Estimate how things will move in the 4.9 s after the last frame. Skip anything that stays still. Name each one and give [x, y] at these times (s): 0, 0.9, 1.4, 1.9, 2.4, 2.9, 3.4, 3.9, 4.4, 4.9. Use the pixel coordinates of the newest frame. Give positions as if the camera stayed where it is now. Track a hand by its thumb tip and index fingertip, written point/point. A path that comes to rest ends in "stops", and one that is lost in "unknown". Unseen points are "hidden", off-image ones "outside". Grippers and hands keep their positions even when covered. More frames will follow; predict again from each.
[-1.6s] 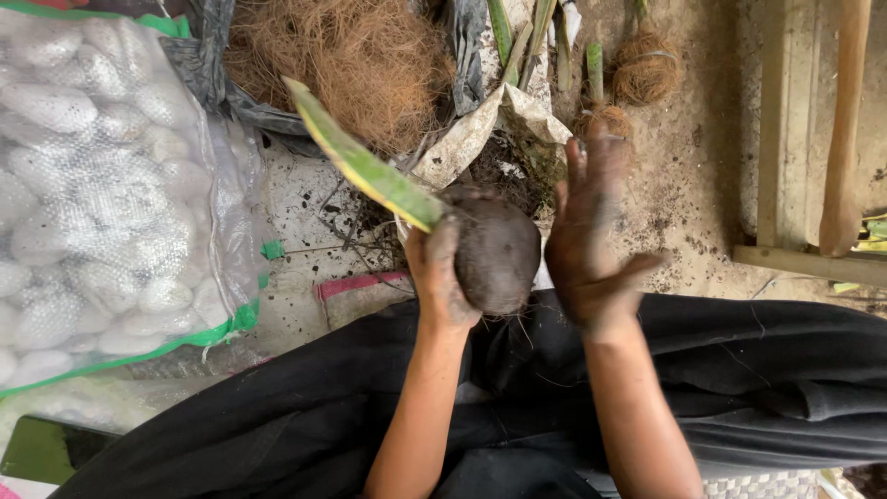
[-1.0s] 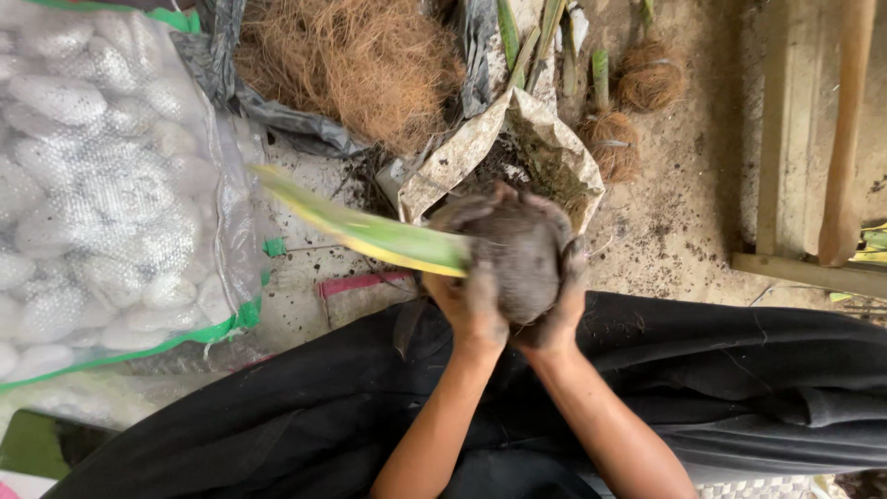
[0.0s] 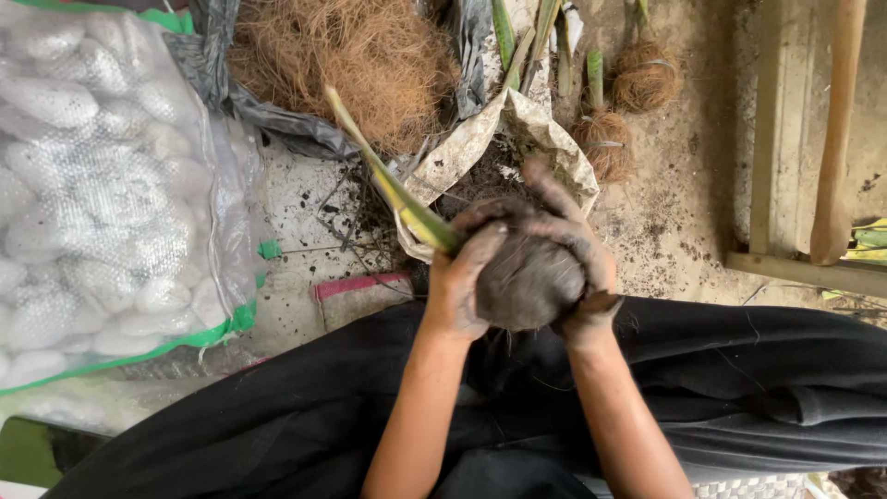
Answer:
soil ball with snake plant leaf: [524, 274] [515, 267] [516, 249] [480, 254] [506, 264] [506, 271] [516, 273] [509, 260] [518, 244] [493, 254]
left hand: [483, 231]/[501, 212] [426, 218]/[420, 178] [457, 213]/[453, 199] [435, 211]/[469, 196] [461, 209]/[492, 204] [484, 230]/[485, 217] [492, 240]/[503, 221] [487, 225]/[467, 193] [508, 228]/[499, 193] [455, 223]/[461, 212]
right hand: [735, 265]/[650, 152] [563, 263]/[530, 236] [689, 225]/[641, 161] [768, 243]/[720, 130] [614, 310]/[548, 232] [753, 238]/[640, 134] [680, 229]/[608, 155] [537, 252]/[522, 206] [594, 210]/[559, 178] [529, 246]/[504, 207]

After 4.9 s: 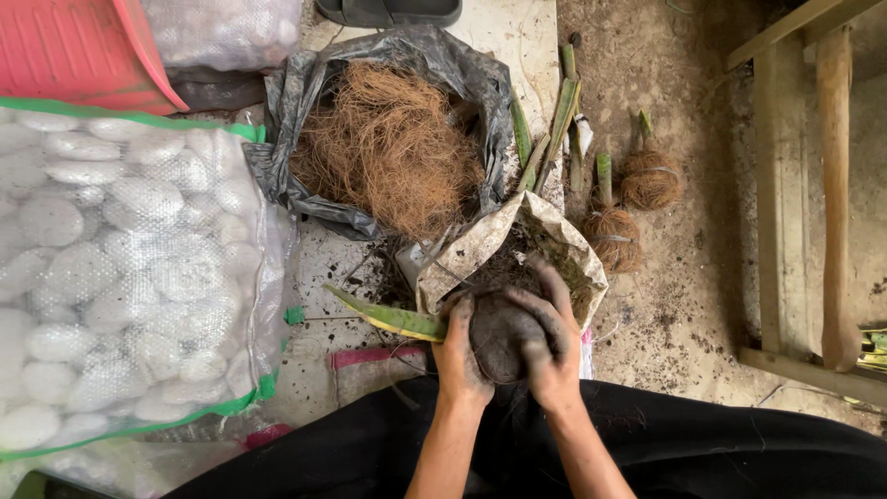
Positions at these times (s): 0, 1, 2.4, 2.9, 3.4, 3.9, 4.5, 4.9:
soil ball with snake plant leaf: [504, 335] [528, 361] [516, 343] [509, 335] [515, 339] [515, 346] stops
left hand: [469, 302]/[475, 291] [518, 339]/[521, 309] [482, 301]/[489, 280] [473, 305]/[487, 283] [482, 309]/[500, 294] [489, 304]/[489, 289] [487, 311]/[493, 294] [494, 314]/[499, 291]
right hand: [540, 333]/[516, 291] [577, 312]/[514, 287] [543, 312]/[518, 292] [543, 332]/[533, 275] [551, 345]/[546, 282] [549, 313]/[520, 281] [528, 347]/[537, 285] [571, 334]/[549, 270]

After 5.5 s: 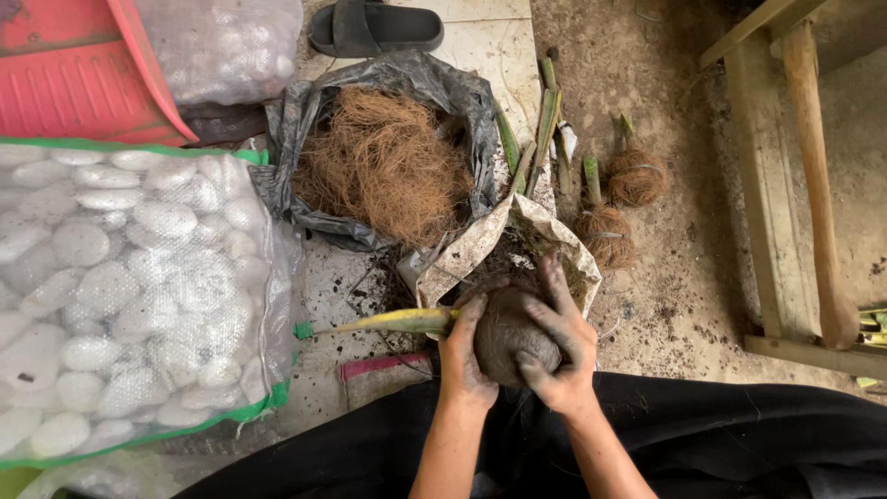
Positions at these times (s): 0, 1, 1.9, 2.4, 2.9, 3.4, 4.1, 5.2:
left hand: [485, 310]/[494, 297] [478, 308]/[479, 289] [479, 299]/[498, 296] [482, 305]/[493, 291] [480, 305]/[488, 292] [481, 307]/[483, 295] [493, 308]/[501, 299] [490, 307]/[499, 277]
right hand: [529, 352]/[536, 278] [535, 325]/[519, 285] [547, 318]/[536, 273] [531, 321]/[516, 279] [544, 322]/[526, 274] [543, 327]/[517, 277] [544, 318]/[518, 275] [549, 319]/[530, 270]

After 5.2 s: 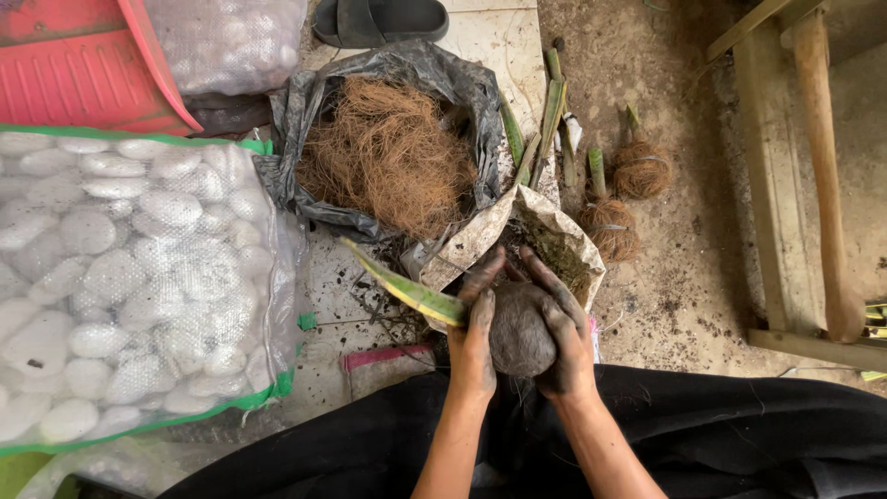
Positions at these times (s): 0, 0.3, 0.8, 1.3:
soil ball with snake plant leaf: [521, 328] [549, 333] [542, 340] [549, 333]
left hand: [494, 299]/[502, 269] [552, 351]/[509, 257] [557, 412]/[498, 258] [523, 332]/[501, 254]
right hand: [553, 311]/[534, 263] [608, 303]/[545, 260] [580, 295]/[522, 275] [595, 316]/[552, 274]

